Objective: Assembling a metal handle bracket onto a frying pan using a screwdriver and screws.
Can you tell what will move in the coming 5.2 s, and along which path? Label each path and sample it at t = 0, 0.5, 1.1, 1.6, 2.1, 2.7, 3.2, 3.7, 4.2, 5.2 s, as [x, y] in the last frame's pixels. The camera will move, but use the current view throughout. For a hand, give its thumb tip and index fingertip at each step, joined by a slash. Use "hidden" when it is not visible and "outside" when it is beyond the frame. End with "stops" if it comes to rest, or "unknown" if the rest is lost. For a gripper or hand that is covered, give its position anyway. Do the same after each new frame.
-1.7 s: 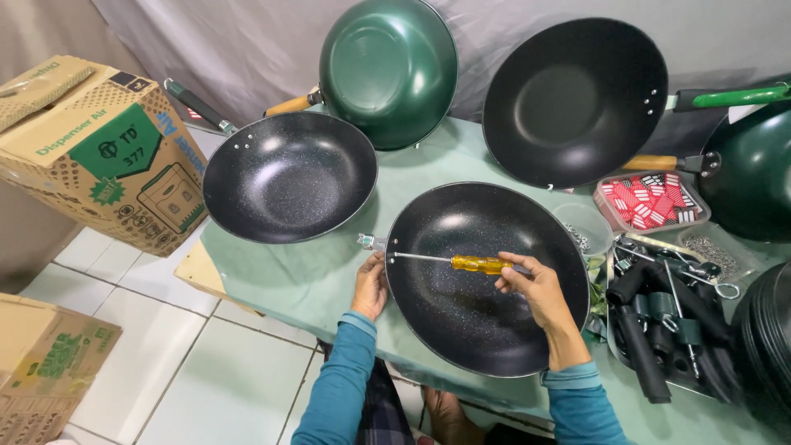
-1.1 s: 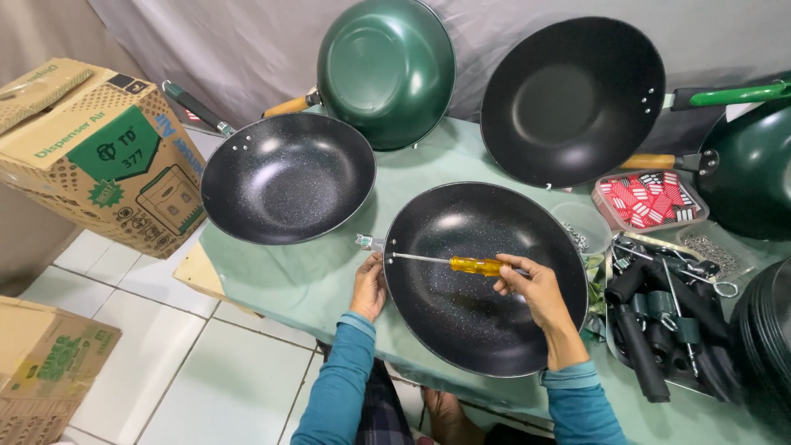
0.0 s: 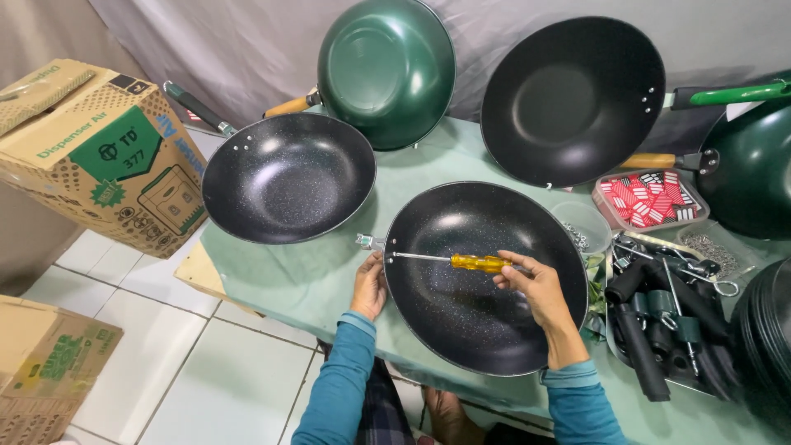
yellow-handled screwdriver: [457, 261] [457, 264] [455, 266] [458, 265] [454, 263] [454, 266] [453, 267] [453, 267] [453, 264] [479, 281]
right hand: [501, 268]/[501, 254] [507, 259]/[500, 260] [503, 264]/[497, 259] [505, 261]/[502, 252] [503, 261]/[498, 252] [502, 263]/[497, 252] [502, 263]/[497, 255] [505, 259]/[495, 259] [500, 263]/[494, 254] [508, 305]/[502, 289]

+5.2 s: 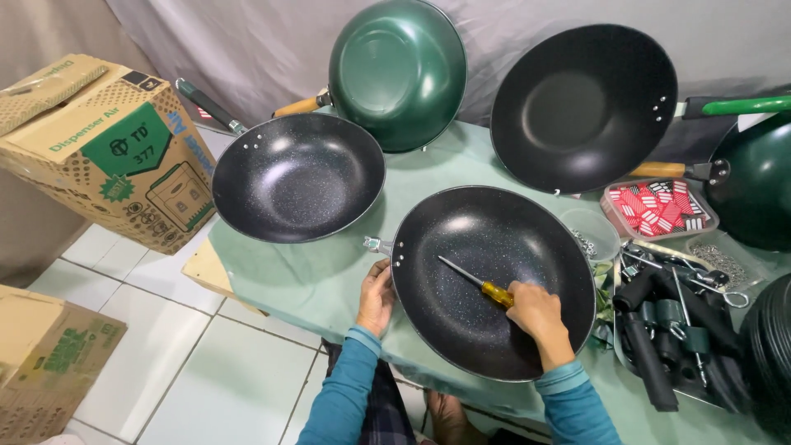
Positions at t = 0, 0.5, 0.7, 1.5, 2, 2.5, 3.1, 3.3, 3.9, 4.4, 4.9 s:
yellow-handled screwdriver: [486, 287] [466, 270] [462, 273] [462, 273] [461, 267] stops
right hand: [514, 312]/[509, 296] [494, 285]/[488, 267] [491, 285]/[485, 268] [492, 284]/[485, 268] [500, 271]/[499, 260] [509, 265]/[506, 250] stops

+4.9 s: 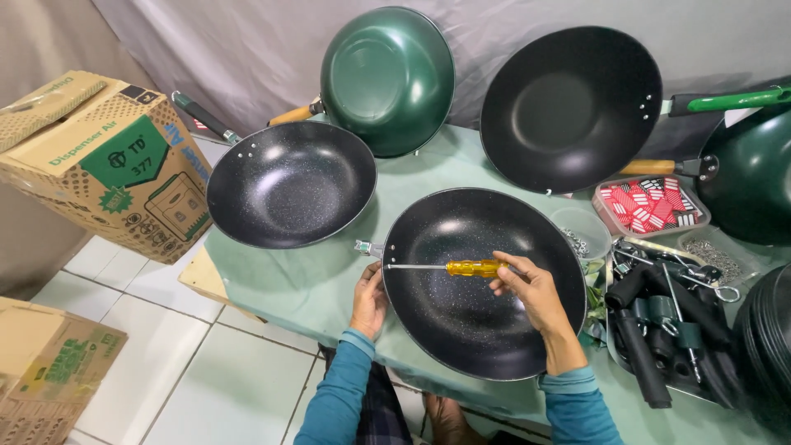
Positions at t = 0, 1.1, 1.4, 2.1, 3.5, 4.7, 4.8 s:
yellow-handled screwdriver: [452, 267] [454, 271] [453, 271] [453, 269] [458, 250] [451, 253] [450, 251]
left hand: [381, 269]/[381, 265] [381, 270]/[381, 266] [380, 270]/[381, 266] [380, 269]/[381, 266] [376, 260]/[379, 256] [387, 253]/[386, 246] [386, 255]/[385, 246]
right hand: [499, 270]/[496, 255] [501, 265]/[495, 261] [496, 275]/[494, 260] [500, 268]/[495, 259] [505, 250]/[502, 244] [496, 252]/[493, 249] [495, 256]/[495, 245]

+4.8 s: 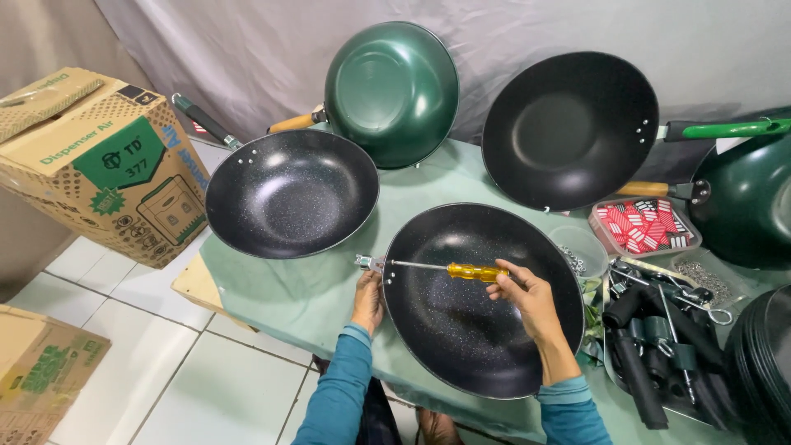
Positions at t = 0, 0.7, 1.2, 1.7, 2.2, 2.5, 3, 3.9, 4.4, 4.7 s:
yellow-handled screwdriver: [454, 269] [452, 271] [451, 273] [446, 272] [446, 274] [446, 276] [449, 272] [657, 442] [580, 356] [578, 343]
left hand: [387, 269]/[386, 260] [386, 268]/[384, 260] [386, 267]/[383, 260] [382, 268]/[379, 258] [381, 269]/[379, 260] [381, 269]/[378, 259] [379, 269]/[379, 265] [589, 438]/[604, 430] [576, 428]/[590, 425] [532, 392]/[534, 364]
right hand: [499, 276]/[498, 264] [497, 280]/[497, 263] [496, 274]/[489, 270] [493, 274]/[488, 266] [490, 280]/[490, 273] [489, 281]/[486, 276] [493, 275]/[487, 264] outside [563, 408]/[572, 392] [569, 380]/[572, 365]

